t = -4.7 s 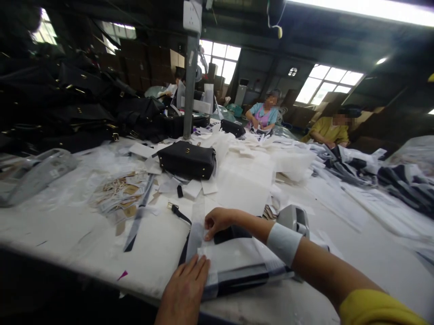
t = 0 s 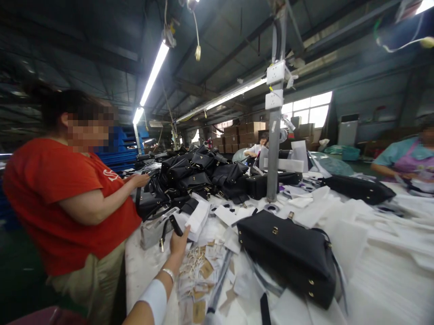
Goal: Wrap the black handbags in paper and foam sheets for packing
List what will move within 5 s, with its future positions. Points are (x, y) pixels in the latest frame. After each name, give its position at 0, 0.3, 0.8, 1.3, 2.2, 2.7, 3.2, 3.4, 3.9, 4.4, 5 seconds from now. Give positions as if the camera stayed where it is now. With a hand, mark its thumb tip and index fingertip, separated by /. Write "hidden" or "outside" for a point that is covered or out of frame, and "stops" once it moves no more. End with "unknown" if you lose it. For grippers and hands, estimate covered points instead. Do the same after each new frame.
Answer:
left hand: (186, 227)/(183, 227) (190, 225)/(187, 225) (239, 214)/(237, 214) (252, 222)/(249, 223) outside unknown

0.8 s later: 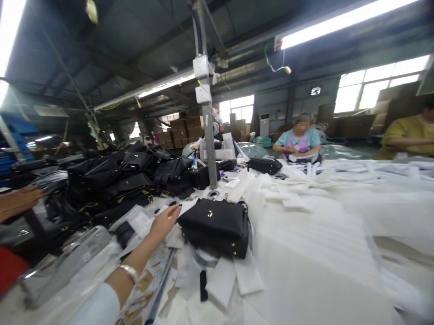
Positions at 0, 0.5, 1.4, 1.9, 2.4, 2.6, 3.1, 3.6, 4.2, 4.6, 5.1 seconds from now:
left hand: (178, 211)/(177, 211) (192, 214)/(190, 215) outside unknown

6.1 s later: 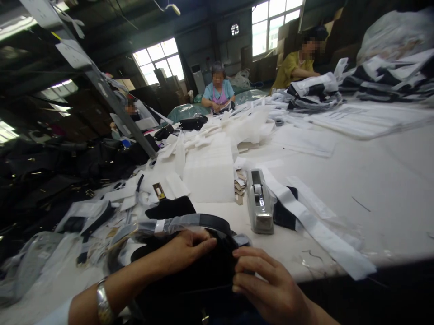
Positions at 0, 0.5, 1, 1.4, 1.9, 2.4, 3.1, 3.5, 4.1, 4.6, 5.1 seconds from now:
black handbag with gold clasp: (190, 275) (188, 277) (187, 275) (183, 277) (185, 279) (186, 281) (191, 273) (192, 273) (187, 285) (183, 291) (187, 267)
left hand: (216, 242)/(206, 257) (215, 251)/(210, 250) (214, 252)/(219, 246) (219, 260)/(222, 258) (230, 260)/(226, 254) (225, 258)/(223, 259) (220, 254)/(219, 256) (219, 260)/(217, 263) unknown
right hand: (239, 282)/(236, 284) (239, 283)/(237, 284) (239, 282)/(237, 283) (240, 281)/(235, 283) (241, 282)/(236, 284) (240, 281)/(236, 284) (243, 273)/(242, 276) (243, 276)/(242, 278) (244, 285)/(241, 290) (237, 273)/(233, 271) (221, 243)/(224, 213)

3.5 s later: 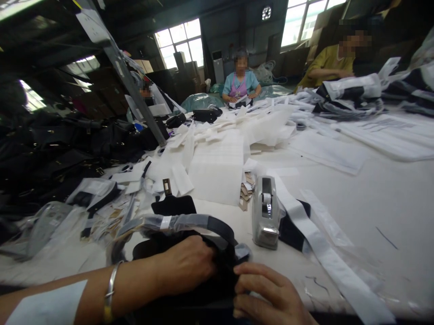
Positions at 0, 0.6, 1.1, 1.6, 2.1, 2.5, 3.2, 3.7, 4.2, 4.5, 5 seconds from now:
black handbag with gold clasp: (184, 282) (178, 298) (173, 299) (180, 270) (181, 277) (179, 278) (179, 286) (173, 273) (183, 239) (185, 236) (188, 231)
right hand: (240, 303)/(239, 304) (240, 313)/(236, 319) (233, 294)/(229, 291) (220, 252)/(227, 222) (235, 282)/(234, 265) (196, 311)/(195, 272) (197, 262)/(195, 269) (186, 279)/(192, 264) (197, 214)/(195, 205) (206, 265)/(189, 228) (218, 247)/(197, 242)

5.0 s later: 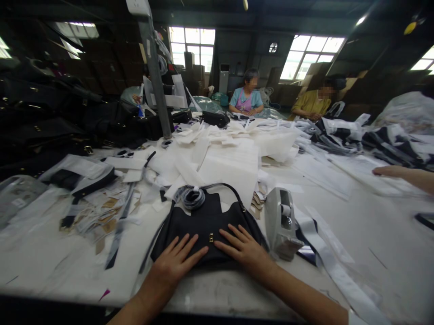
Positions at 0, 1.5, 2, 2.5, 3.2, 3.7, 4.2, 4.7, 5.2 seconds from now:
black handbag with gold clasp: (207, 235) (214, 246) (212, 247) (209, 248) (198, 253) (204, 246) (208, 249) (208, 249) (213, 255)
white foam sheet: hidden (227, 178) (227, 180) (226, 176) (217, 250) (193, 252) (200, 245) (202, 247) (236, 217)
right hand: (234, 256)/(216, 248) (213, 215)/(212, 208) (238, 175)/(241, 171) (233, 192)/(223, 189) (209, 276)/(206, 248) (208, 268)/(202, 241) (211, 269)/(206, 238) (223, 298)/(207, 244) (255, 215)/(237, 211)

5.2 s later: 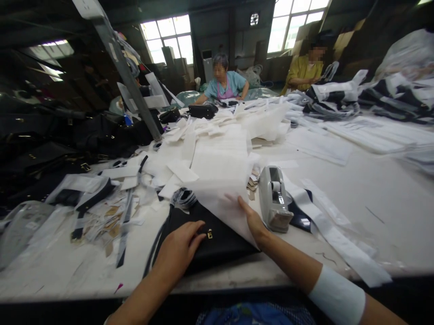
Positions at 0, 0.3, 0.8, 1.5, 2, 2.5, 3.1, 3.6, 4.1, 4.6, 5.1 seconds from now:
black handbag with gold clasp: (205, 238) (208, 241) (209, 241) (207, 243) (203, 240) (197, 239) (200, 233) (200, 230) (199, 229) (204, 231) (204, 231)
white foam sheet: (222, 200) (226, 196) (225, 191) (223, 194) (220, 192) (205, 234) (193, 233) (194, 235) (192, 239) (196, 238) (203, 231)
left hand: (203, 234)/(206, 226) (213, 233)/(215, 233) (219, 234)/(217, 238) (210, 236)/(216, 227) (196, 270)/(213, 253) (200, 276)/(207, 256) (201, 279)/(208, 266) (200, 281)/(206, 266) (197, 281)/(205, 265) (212, 294)/(225, 278) (201, 249)/(205, 236)
right hand: (239, 195)/(226, 195) (240, 196)/(225, 197) (239, 198)/(222, 200) (235, 201)/(221, 201) (232, 205)/(220, 201) (213, 264)/(193, 242) (209, 260)/(195, 245) (212, 262)/(198, 247) (214, 262)/(199, 247) (217, 262)/(201, 249) (220, 252)/(206, 236)

